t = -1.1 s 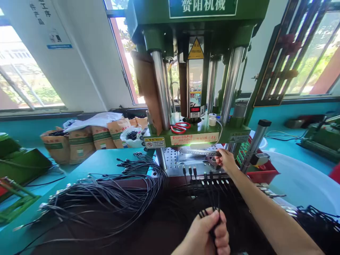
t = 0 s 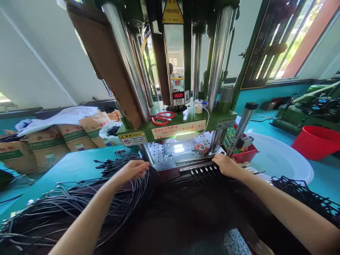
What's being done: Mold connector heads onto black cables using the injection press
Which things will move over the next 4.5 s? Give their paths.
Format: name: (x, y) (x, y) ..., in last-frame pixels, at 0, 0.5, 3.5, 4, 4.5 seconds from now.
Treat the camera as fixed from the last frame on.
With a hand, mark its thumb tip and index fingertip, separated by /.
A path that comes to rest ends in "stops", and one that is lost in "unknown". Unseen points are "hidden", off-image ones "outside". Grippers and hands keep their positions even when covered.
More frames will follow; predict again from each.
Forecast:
bunch of black cables: (201, 180) (201, 176) (189, 164) stops
left hand: (151, 163)/(148, 173) (225, 215)/(219, 207) (174, 145)/(176, 145) (182, 144)/(181, 144) (180, 143)/(180, 144)
right hand: (220, 163)/(213, 163) (217, 156)/(212, 155) unknown

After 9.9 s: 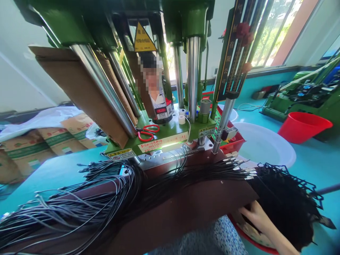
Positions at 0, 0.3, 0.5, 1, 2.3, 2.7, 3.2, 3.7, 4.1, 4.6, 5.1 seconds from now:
bunch of black cables: hidden hidden hidden hidden (216, 149) (223, 152) (226, 153) (229, 158) (230, 163) (234, 162) (244, 164)
right hand: (237, 203)/(236, 195) (240, 201)/(236, 192) (245, 205)/(239, 194) (257, 220)/(245, 205) (222, 174)/(222, 184) (234, 147)/(228, 154) (249, 146)/(241, 151) (248, 147)/(246, 146) (237, 154)/(239, 155) (258, 148)/(262, 152) (271, 146)/(270, 148)

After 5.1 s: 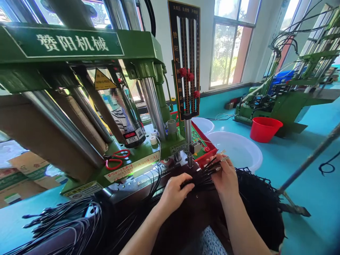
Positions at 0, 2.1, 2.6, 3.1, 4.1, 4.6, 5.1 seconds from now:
bunch of black cables: (204, 174) hidden hidden (218, 183) (208, 184) (190, 213) (187, 223)
left hand: (193, 185)/(193, 182) outside outside unknown

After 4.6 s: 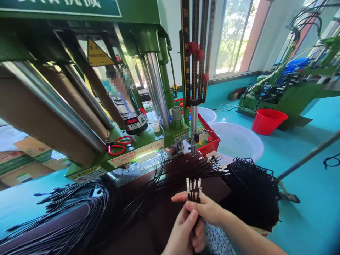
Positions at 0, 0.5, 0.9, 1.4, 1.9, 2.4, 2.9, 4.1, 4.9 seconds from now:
metal connector jig bar: hidden hidden hidden (183, 174) (192, 170) (188, 171) (191, 171) (186, 174) (182, 178)
bunch of black cables: (194, 198) (192, 207) (167, 191) (174, 192) (190, 190) (189, 190) (186, 190) (168, 187) (181, 191)
left hand: (198, 209)/(204, 208) (197, 195)/(199, 202) (172, 184)/(173, 190) (180, 185)/(181, 192) (200, 189)/(197, 191) (199, 189)/(196, 191) (194, 186)/(191, 189) (179, 180)/(178, 187) (188, 183)/(184, 190)
right hand: (187, 202)/(177, 197) (179, 191)/(167, 189) (179, 157)/(174, 156) (196, 185)/(188, 179) (201, 179)/(196, 172) (196, 183)/(191, 175) (200, 182)/(195, 174) (197, 184)/(192, 178) (193, 188)/(187, 180)

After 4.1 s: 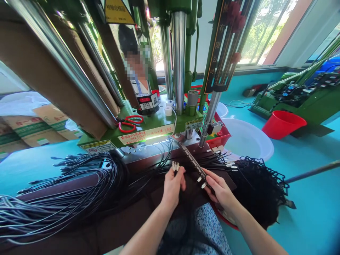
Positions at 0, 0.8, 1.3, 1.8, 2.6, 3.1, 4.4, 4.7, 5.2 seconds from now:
metal connector jig bar: (194, 163) (189, 167) (191, 168) (189, 168) (188, 169) (183, 170) (182, 171) (187, 161) (179, 160)
bunch of black cables: (176, 172) (187, 179) (188, 180) (187, 180) (185, 182) (182, 183) (181, 185) (187, 174) (177, 170)
left hand: (187, 168)/(185, 174) (196, 173)/(190, 178) (189, 168)/(183, 173) unknown
right hand: (206, 175)/(199, 168) (201, 178)/(194, 170) (203, 176)/(196, 170) (201, 178)/(195, 170) (203, 178)/(196, 172) (199, 180)/(193, 173) (199, 182)/(192, 175) (201, 166)/(198, 165) (164, 127)/(164, 126)

